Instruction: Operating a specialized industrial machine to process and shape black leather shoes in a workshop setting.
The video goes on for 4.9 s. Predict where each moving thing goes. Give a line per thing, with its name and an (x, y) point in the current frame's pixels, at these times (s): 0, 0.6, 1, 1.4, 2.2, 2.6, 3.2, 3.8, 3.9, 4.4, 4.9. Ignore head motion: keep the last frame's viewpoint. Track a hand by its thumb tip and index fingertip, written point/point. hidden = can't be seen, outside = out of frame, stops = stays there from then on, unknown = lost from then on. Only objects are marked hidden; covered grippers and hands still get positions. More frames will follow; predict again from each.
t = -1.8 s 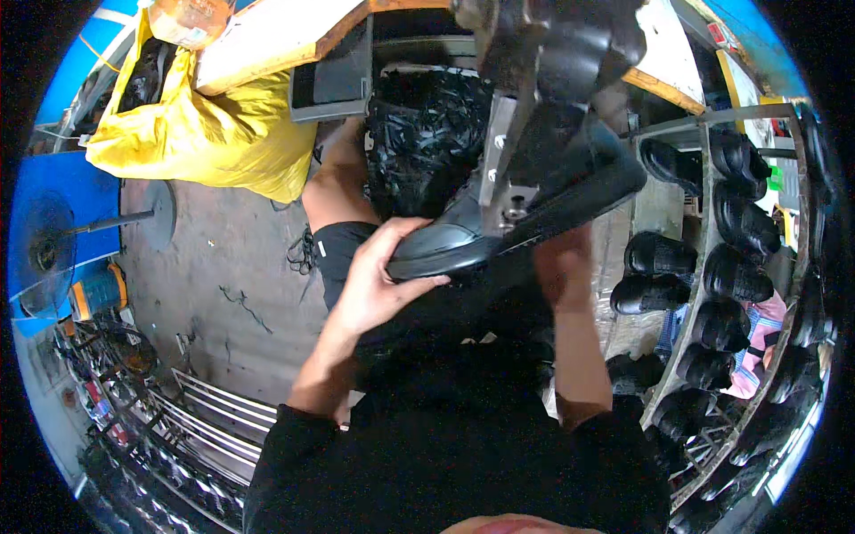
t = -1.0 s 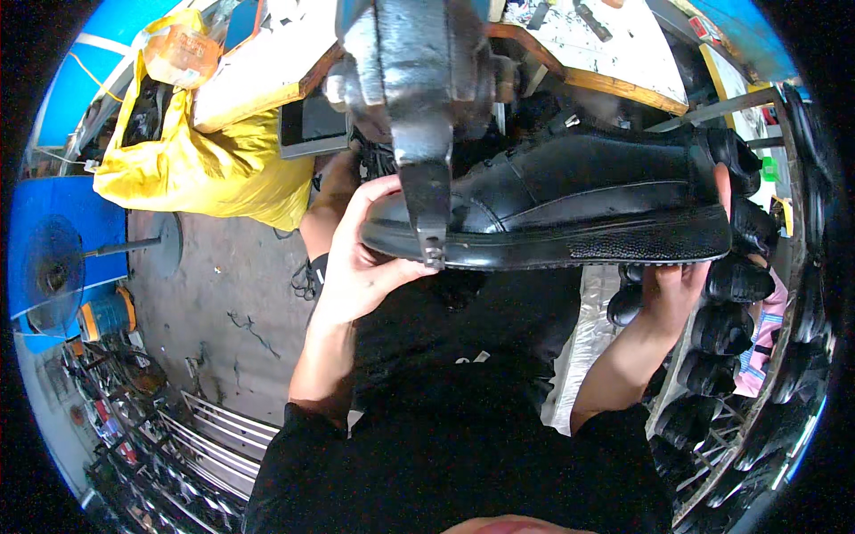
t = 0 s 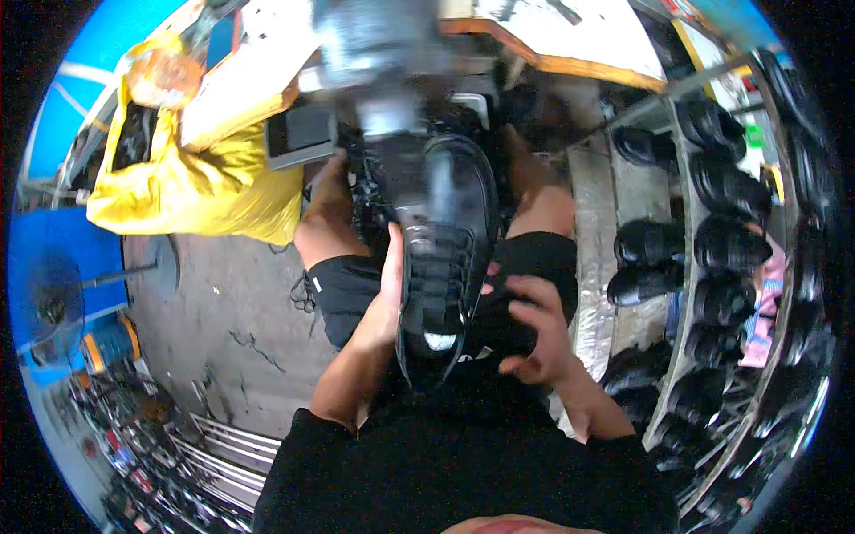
black leather shoe: (445, 254) (624, 318) (646, 362) (644, 326) stops
black leather shoe: hidden hidden (654, 386) (633, 370) (573, 261) (576, 229) (431, 202) (353, 208) (354, 209) (391, 231) (434, 239)
left hand: (390, 218)/(480, 235) (566, 349)/(606, 287) (540, 339)/(566, 320) (511, 328)/(530, 310) (486, 288)/(468, 196) (463, 309)/(415, 211) (334, 269)/(282, 221) (277, 267)/(238, 227) (273, 267)/(242, 229) (432, 272)/(400, 174) (451, 274)/(428, 202)
right hand: (497, 367)/(514, 305) (620, 368)/(657, 314) (606, 384)/(634, 365) (604, 377)/(639, 368) (685, 316)/(681, 276) (719, 274)/(703, 209) (598, 245)/(616, 161) (493, 249)/(515, 168) (480, 251)/(503, 170) (440, 268)/(457, 184) (458, 275)/(480, 184)

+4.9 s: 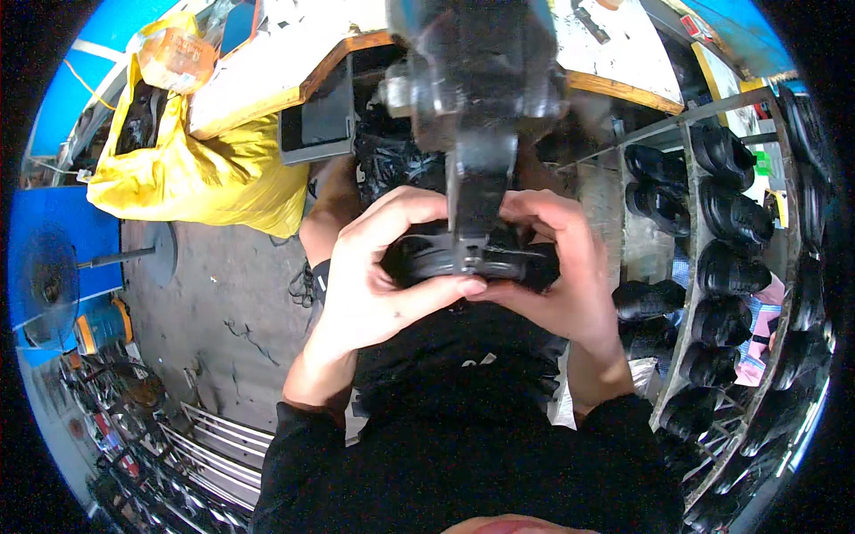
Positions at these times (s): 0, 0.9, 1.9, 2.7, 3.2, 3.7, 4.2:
black leather shoe: (468, 256) (530, 230) (425, 229) (475, 239) (523, 241) (565, 235) (554, 258)
left hand: (474, 289)/(457, 214) (404, 275)/(388, 209) (396, 294)/(294, 204) (464, 321)/(414, 209) (489, 310)/(431, 212) (480, 301)/(413, 211) (498, 295)/(478, 203)
right hand: (479, 290)/(512, 201) (617, 267)/(655, 184) (483, 299)/(501, 182) (527, 294)/(538, 237) (603, 289)/(619, 232) (663, 297)/(706, 209) (603, 345)/(627, 293)

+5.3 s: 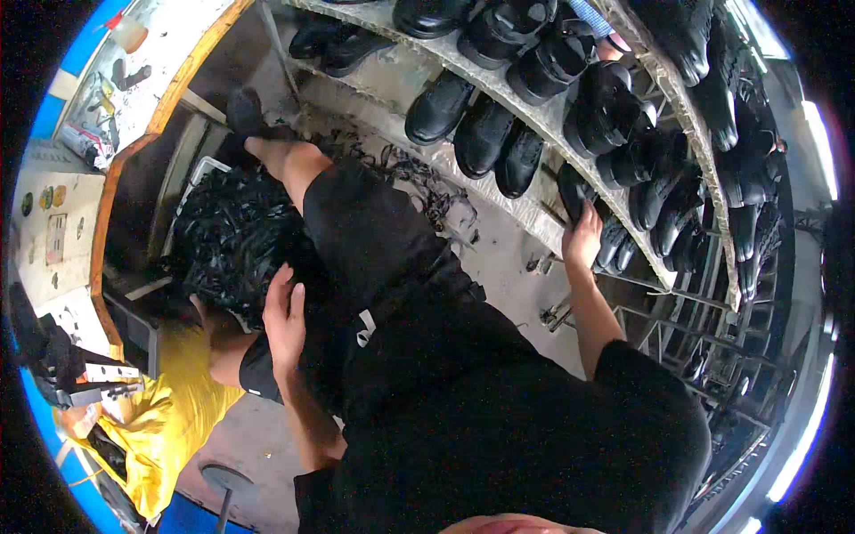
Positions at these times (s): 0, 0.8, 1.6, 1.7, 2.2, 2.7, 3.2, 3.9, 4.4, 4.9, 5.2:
black leather shoe: (576, 195) (560, 205) (213, 243) (204, 246) (165, 311) (160, 343) (148, 363) (185, 318) (202, 308) (220, 268) (202, 259)
left hand: (295, 289)/(285, 271) (321, 276)/(312, 252) (218, 349)/(141, 327) (210, 354)/(138, 331) (188, 410)/(154, 371) (186, 426)/(166, 393) (185, 408)/(152, 429) (196, 346)/(152, 324) (196, 352)/(156, 331) (202, 352)/(161, 325) (199, 354)/(157, 336)
right hand: (572, 222)/(588, 199) (558, 238)/(577, 220) (310, 137)/(301, 101) (292, 131)/(283, 89) (198, 217)/(177, 137) (178, 301)/(140, 236) (184, 339)/(126, 313) (238, 324)/(180, 262) (252, 294)/(201, 248) (292, 214)/(240, 178) (274, 181)/(207, 128)

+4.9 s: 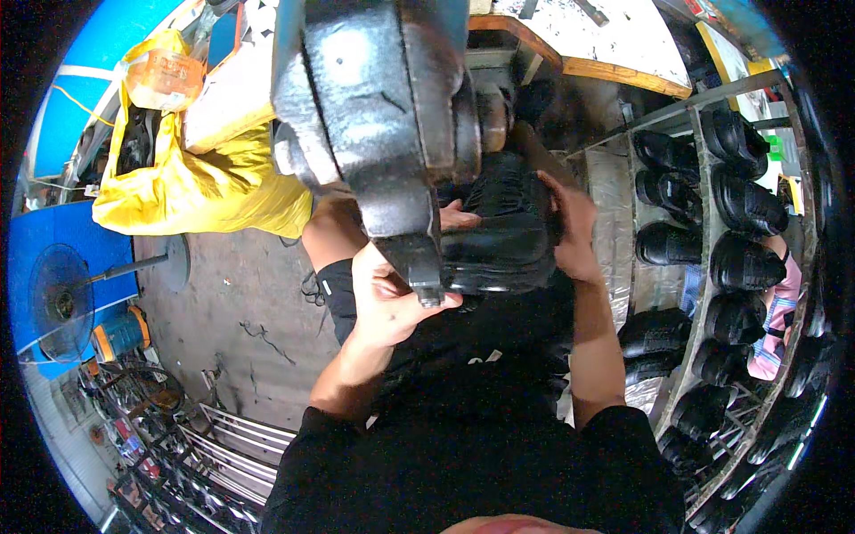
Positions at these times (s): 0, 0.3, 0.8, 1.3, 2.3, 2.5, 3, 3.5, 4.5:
black leather shoe: (492, 230) (513, 222) (543, 229) (553, 220) (374, 246) (393, 243) (454, 251) (471, 253) (468, 243)
left hand: (464, 307)/(453, 230) (445, 295)/(411, 213) (474, 291)/(447, 209) (423, 284)/(394, 198) (279, 301)/(217, 264) (389, 311)/(307, 222) (444, 312)/(398, 204) (475, 313)/(417, 213) (461, 294)/(436, 221)
right hand: (541, 248)/(546, 177) (583, 236)/(608, 147) (629, 245)/(654, 176) (664, 258)/(718, 164) (470, 310)/(498, 191) (458, 310)/(471, 198) (461, 317)/(506, 193) (544, 289)/(530, 216) (501, 266)/(507, 245)

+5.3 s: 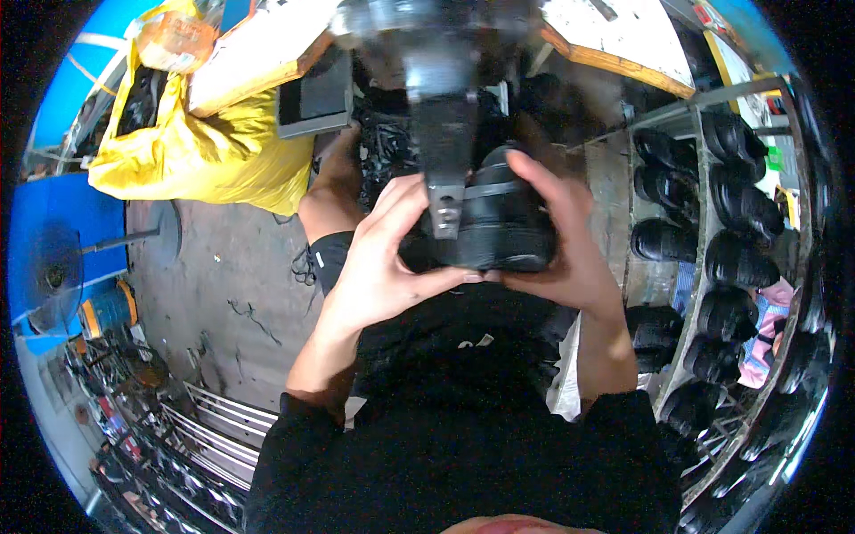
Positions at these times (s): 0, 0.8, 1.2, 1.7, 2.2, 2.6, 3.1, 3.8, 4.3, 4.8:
black leather shoe: (492, 216) (571, 204) (556, 192) (482, 186) (569, 199) (560, 188) (418, 223) (474, 264) (497, 228) (462, 203)
left hand: (466, 275)/(448, 180) (458, 245)/(409, 152) (421, 232)/(370, 154) (381, 237)/(333, 158) (444, 237)/(400, 145) (411, 224)/(366, 153) (379, 204)/(451, 205) (426, 235)/(490, 244) (458, 271)/(444, 190) (439, 239)/(411, 171)
right hand: (497, 280)/(523, 156) (697, 231)/(686, 173) (706, 199)/(697, 144) (625, 222)/(653, 116) (712, 219)/(727, 156) (703, 194)/(721, 122) (472, 350)/(490, 284) (550, 256)/(555, 233) (501, 260)/(528, 214) (465, 248)/(490, 163)

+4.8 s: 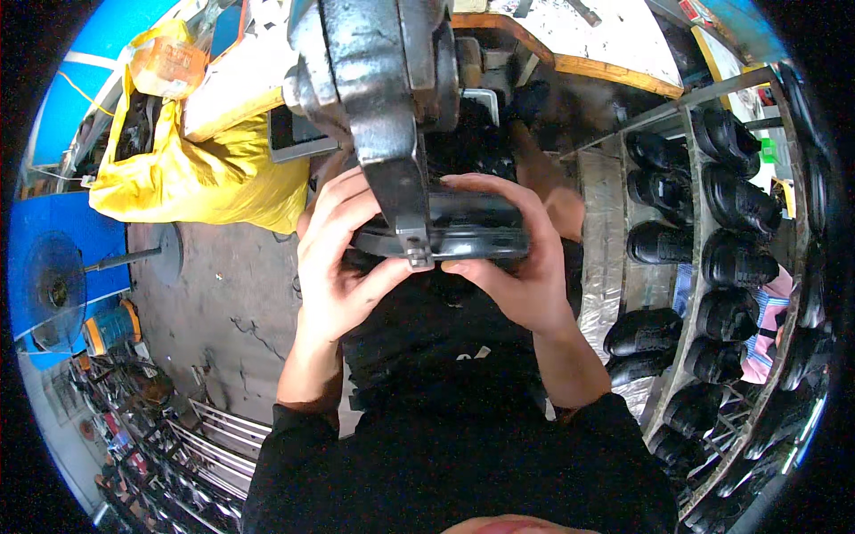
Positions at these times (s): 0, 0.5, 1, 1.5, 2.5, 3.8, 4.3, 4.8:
black leather shoe: (448, 224) (437, 225) (418, 229) (594, 390) (627, 398) hidden hidden hidden
black leather shoe: hidden hidden hidden (633, 439) (615, 438) (489, 197) (367, 204) (410, 211)
left hand: (426, 260)/(396, 196) (415, 252)/(384, 197) (419, 261)/(384, 205) (539, 388)/(578, 379) (515, 339)/(538, 324) (346, 276)/(318, 179) (272, 274)/(255, 199) (412, 271)/(359, 172)
right hand: (451, 268)/(472, 184) (455, 254)/(452, 175) (449, 265)/(429, 179) (592, 412)/(597, 390) (595, 449)/(617, 451) (635, 234)/(650, 164) (504, 239)/(517, 164) (456, 254)/(457, 180)

